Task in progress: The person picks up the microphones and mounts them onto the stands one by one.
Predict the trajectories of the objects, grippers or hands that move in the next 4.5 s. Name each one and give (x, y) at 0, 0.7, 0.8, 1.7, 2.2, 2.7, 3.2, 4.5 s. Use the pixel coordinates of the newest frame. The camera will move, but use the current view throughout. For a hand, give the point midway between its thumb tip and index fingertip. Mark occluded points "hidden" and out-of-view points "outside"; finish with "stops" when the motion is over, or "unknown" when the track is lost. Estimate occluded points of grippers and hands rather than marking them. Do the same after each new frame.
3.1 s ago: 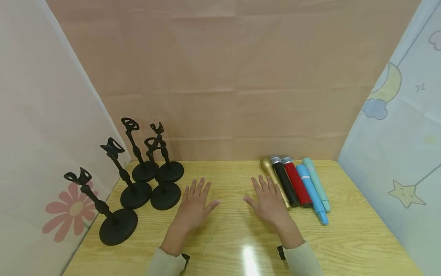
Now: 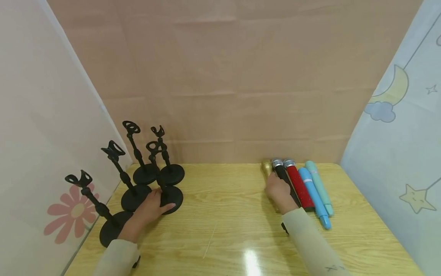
gold microphone: (270, 176) (270, 177) (271, 177) (269, 181) (261, 181) (258, 184) (247, 192) (249, 167)
black microphone stand: (161, 181) (168, 186) (169, 187) (184, 190) (193, 192) (206, 196) (217, 201) (234, 210)
left hand: (169, 198) (174, 206) (176, 207) (190, 210) (200, 213) (211, 217) (222, 222) (239, 232)
right hand: (277, 185) (273, 169) (275, 169) (273, 170) (269, 167) (266, 166) (264, 166) (251, 160)

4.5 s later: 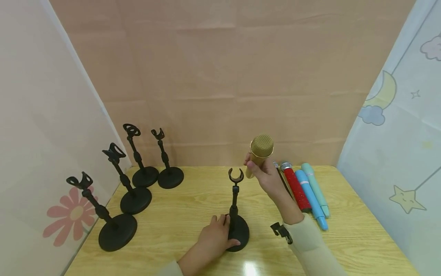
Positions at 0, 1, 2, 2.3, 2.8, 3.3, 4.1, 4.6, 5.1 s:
gold microphone: (258, 156) (248, 163) (246, 167) (248, 168) (248, 184) stops
black microphone stand: (234, 211) (242, 215) stops
right hand: (250, 161) (239, 167) (235, 175) (236, 178) (235, 184) (235, 182) (247, 183) (254, 199) (251, 213)

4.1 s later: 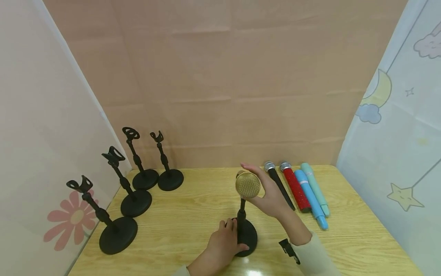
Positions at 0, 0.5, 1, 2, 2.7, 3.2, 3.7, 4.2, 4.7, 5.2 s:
left hand: (245, 238) (245, 237) (243, 238) (242, 219) (251, 217) stops
right hand: (245, 183) (253, 199) (250, 213) (245, 232) (246, 239) stops

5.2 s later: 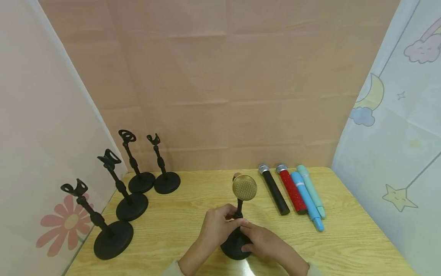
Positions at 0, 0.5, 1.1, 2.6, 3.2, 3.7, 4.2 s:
gold microphone: (243, 186) (242, 193) (241, 200) (242, 201) (242, 201) (241, 200) (234, 192)
left hand: (247, 221) (247, 221) (247, 221) (247, 222) (238, 234) (237, 240) (232, 234)
right hand: (243, 244) (243, 243) (242, 242) (244, 243) (242, 242) (242, 243) (236, 236)

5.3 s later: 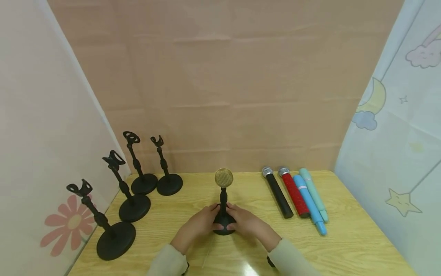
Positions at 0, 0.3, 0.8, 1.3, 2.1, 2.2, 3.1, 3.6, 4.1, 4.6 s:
gold microphone: (224, 178) (225, 168) (228, 159) (229, 151) (230, 147) stops
black microphone stand: (223, 199) (224, 191) (226, 182) (228, 174) (228, 170) stops
left hand: (224, 219) (225, 210) (227, 200) (229, 192) (228, 188) (228, 188) (188, 189) (172, 185) stops
right hand: (229, 221) (229, 211) (232, 201) (233, 193) (233, 189) (234, 190) (267, 179) (275, 181) (279, 191) (282, 193)

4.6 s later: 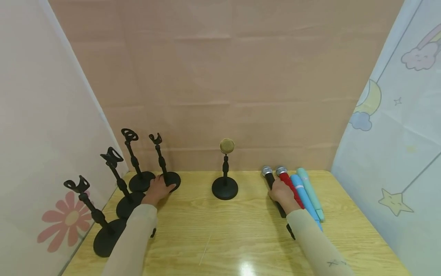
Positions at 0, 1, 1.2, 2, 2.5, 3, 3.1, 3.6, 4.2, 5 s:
black microphone with silver head: (275, 191) (276, 181) (275, 179) (271, 175) (268, 174) (267, 170) (267, 171) (263, 169) (260, 169) (255, 167)
black microphone stand: (162, 163) (165, 167) (167, 169) (172, 176) (178, 181) (184, 187) (185, 188) (192, 194) (204, 200) (214, 206)
left hand: (169, 182) (173, 187) (175, 190) (180, 198) (185, 204) (192, 211) (193, 212) (200, 218) (210, 227) (221, 232)
right hand: (279, 192) (275, 177) (275, 174) (270, 168) (266, 167) (264, 166) (263, 166) (259, 170) (255, 171) (249, 170)

